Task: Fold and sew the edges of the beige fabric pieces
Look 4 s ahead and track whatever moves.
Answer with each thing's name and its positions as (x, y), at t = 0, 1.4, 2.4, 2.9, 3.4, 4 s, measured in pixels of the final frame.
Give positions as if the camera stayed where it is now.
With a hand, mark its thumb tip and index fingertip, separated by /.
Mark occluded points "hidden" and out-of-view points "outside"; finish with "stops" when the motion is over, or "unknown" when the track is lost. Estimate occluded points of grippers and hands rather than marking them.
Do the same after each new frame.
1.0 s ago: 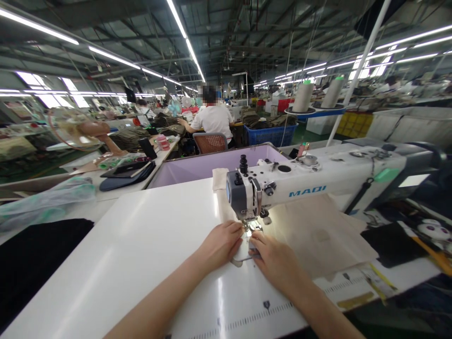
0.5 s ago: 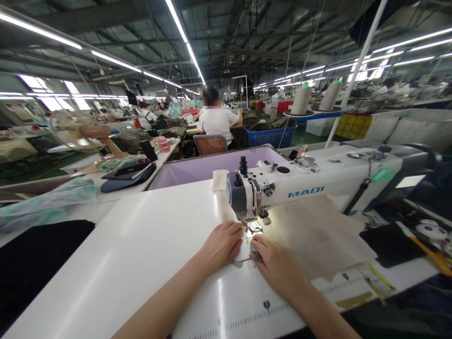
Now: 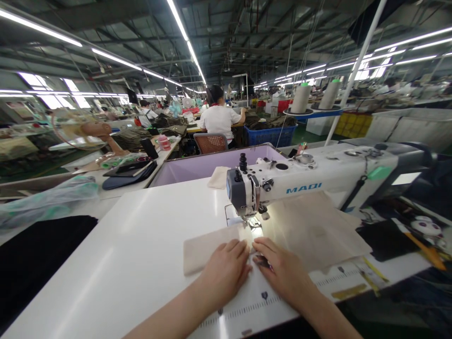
beige fabric piece: (215, 248) (211, 229) (225, 266) (213, 250) (213, 245) (212, 244)
small dark thread snips: (261, 261) (255, 256) (255, 290) (258, 265) (256, 254) (257, 258)
left hand: (248, 265)/(250, 254) (243, 235)/(246, 227) (207, 253)/(208, 255) (250, 253)/(254, 240) (251, 248)/(252, 233) (248, 249)/(253, 236)
right hand: (260, 259)/(250, 249) (255, 254)/(251, 250) (255, 289)/(249, 279) (259, 264)/(250, 257) (257, 254)/(250, 250) (258, 256)/(248, 248)

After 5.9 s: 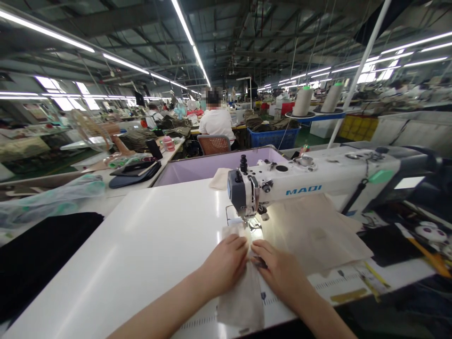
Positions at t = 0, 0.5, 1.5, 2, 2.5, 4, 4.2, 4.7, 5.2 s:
beige fabric piece: (242, 281) (245, 279) (240, 254) (222, 202) hidden hidden hidden hidden hidden
beige fabric piece: (311, 232) (311, 232) (311, 232) (311, 232) (308, 228) (238, 249) (236, 251) (229, 260) (230, 264)
small dark thread snips: (258, 262) (258, 264) (265, 263) (266, 271) (307, 267) (280, 245) (276, 258) (274, 263) (274, 263)
left hand: (246, 255)/(249, 254) (246, 257)/(254, 250) (238, 248)/(242, 231) (219, 249)/(227, 235) (227, 240)/(232, 227) (209, 247)/(208, 264) (208, 248)/(206, 265) (197, 259)/(198, 249) (197, 265)/(206, 267)
right hand: (256, 259)/(249, 251) (259, 261)/(251, 258) (269, 265)/(259, 258) (271, 271)/(259, 262) (298, 264)/(304, 267) (263, 246)/(269, 234) (259, 258)/(260, 246) (258, 262)/(257, 261) (259, 262)/(259, 263)

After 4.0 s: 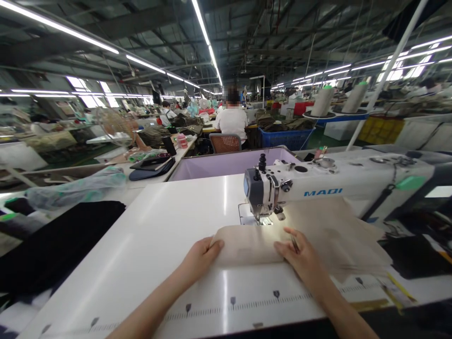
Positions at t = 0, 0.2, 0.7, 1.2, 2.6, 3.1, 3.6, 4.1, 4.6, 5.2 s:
beige fabric piece: (253, 245) (251, 247) (243, 255) (245, 259) (244, 256) (244, 255) (244, 256) (251, 249) (247, 222) (247, 223)
small dark thread snips: (295, 245) (291, 257) (287, 262) (288, 263) (288, 256) (287, 255) (284, 253) (275, 258) (267, 258) (265, 255)
left hand: (225, 240)/(223, 257) (223, 242)/(220, 257) (212, 251)/(213, 242) (212, 257)/(220, 259) (214, 252)/(220, 255) (214, 251)/(219, 254) (213, 256)/(220, 252) (241, 240)/(232, 244) (254, 225)/(252, 207) (254, 223)/(254, 209)
right hand: (278, 244)/(283, 234) (274, 256)/(274, 244) (271, 260)/(269, 259) (272, 260)/(272, 261) (272, 250)/(270, 256) (272, 250)/(269, 256) (272, 249)/(269, 256) (284, 260)/(270, 256) (269, 257)/(260, 248) (267, 254)/(261, 246)

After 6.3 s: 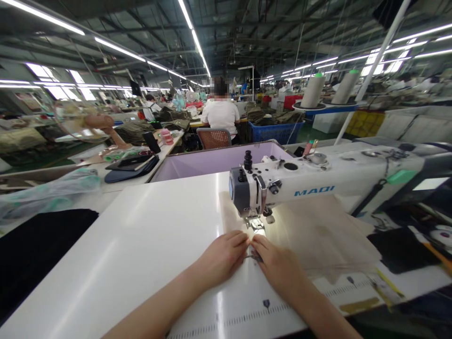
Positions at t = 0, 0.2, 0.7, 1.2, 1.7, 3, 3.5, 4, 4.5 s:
beige fabric piece: (232, 221) (230, 210) (229, 208) (229, 206) (216, 251) (212, 226) (220, 246) (226, 261) (211, 249)
small dark thread snips: (256, 255) (254, 249) (256, 252) (257, 252) (262, 269) (257, 256) (266, 257) (259, 284) (259, 265)
left hand: (249, 252)/(255, 249) (246, 242)/(253, 240) (241, 237)/(250, 228) (240, 236)/(248, 226) (252, 274)/(259, 258) (245, 236)/(248, 228) (232, 247)/(242, 239) (200, 252)/(205, 251) (250, 252)/(254, 239)
right hand: (260, 254)/(250, 246) (258, 248)/(249, 242) (261, 253)/(249, 244) (262, 254)/(249, 241) (266, 267)/(251, 252) (261, 257)/(251, 248) (268, 256)/(260, 251) (258, 284)/(252, 273) (258, 265)/(252, 260)

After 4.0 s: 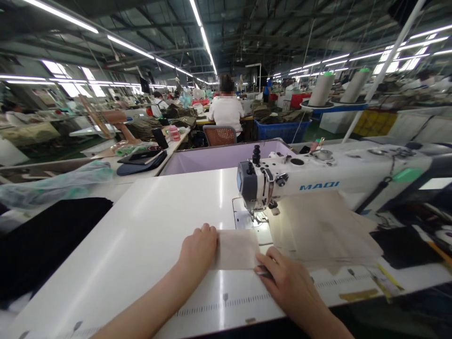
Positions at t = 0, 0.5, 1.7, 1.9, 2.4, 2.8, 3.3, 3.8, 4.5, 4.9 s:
beige fabric piece: (232, 250) (218, 238) (225, 231) (225, 226) (221, 209) (221, 210) (221, 209) (222, 208) (221, 209) (257, 275)
small dark thread snips: (262, 271) (263, 254) (265, 263) (264, 257) (260, 242) (260, 245) (261, 244) (260, 244) (259, 243) (261, 255)
left hand: (207, 240)/(212, 240) (254, 243)/(258, 231) (253, 256)/(262, 245) (254, 252)/(262, 245) (249, 229)/(256, 226) (247, 230)/(255, 223) (245, 228)/(252, 218) (246, 228)/(253, 220) (245, 228)/(252, 219) (247, 248)/(253, 246)
right hand: (261, 271)/(256, 261) (262, 254)/(255, 250) (266, 260)/(257, 244) (264, 255)/(255, 243) (259, 240)/(253, 236) (259, 245)/(255, 239) (260, 244)/(254, 238) (259, 244)/(254, 237) (259, 243)/(254, 238) (262, 254)/(255, 245)

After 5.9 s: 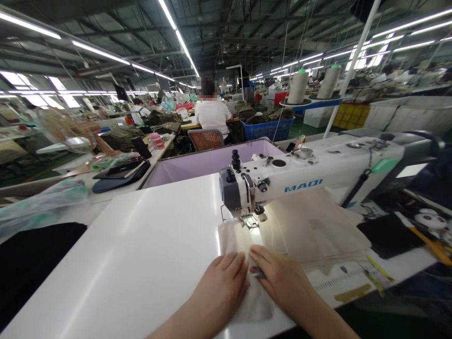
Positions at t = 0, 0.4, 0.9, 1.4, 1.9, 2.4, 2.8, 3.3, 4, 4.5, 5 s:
beige fabric piece: (245, 266) (240, 247) (238, 250) (223, 270) (221, 163) hidden hidden hidden hidden hidden hidden
beige fabric piece: (311, 228) (311, 228) (311, 228) (311, 228) (308, 226) (307, 224) (288, 267) (237, 263) (231, 269) (232, 273) (233, 277)
small dark thread snips: (256, 271) (251, 251) (258, 260) (262, 271) (311, 261) (306, 257) (284, 322) (284, 260) (271, 265) stops
left hand: (246, 278)/(253, 265) (241, 258)/(243, 252) (240, 274)/(241, 244) (232, 318)/(241, 290) (224, 254)/(230, 237) (224, 254)/(230, 238) (266, 302)/(281, 292) (204, 269)/(210, 273) (190, 277)/(185, 252) (186, 281)/(188, 263) (187, 289)/(201, 284)
right hand: (261, 270)/(247, 259) (252, 250)/(244, 244) (259, 258)/(250, 249) (260, 267)/(253, 260) (297, 257)/(298, 261) (299, 252)/(298, 258) (279, 311)/(276, 317) (264, 261)/(263, 256) (256, 267)/(254, 262) (258, 267)/(257, 264) (257, 266)/(257, 267)

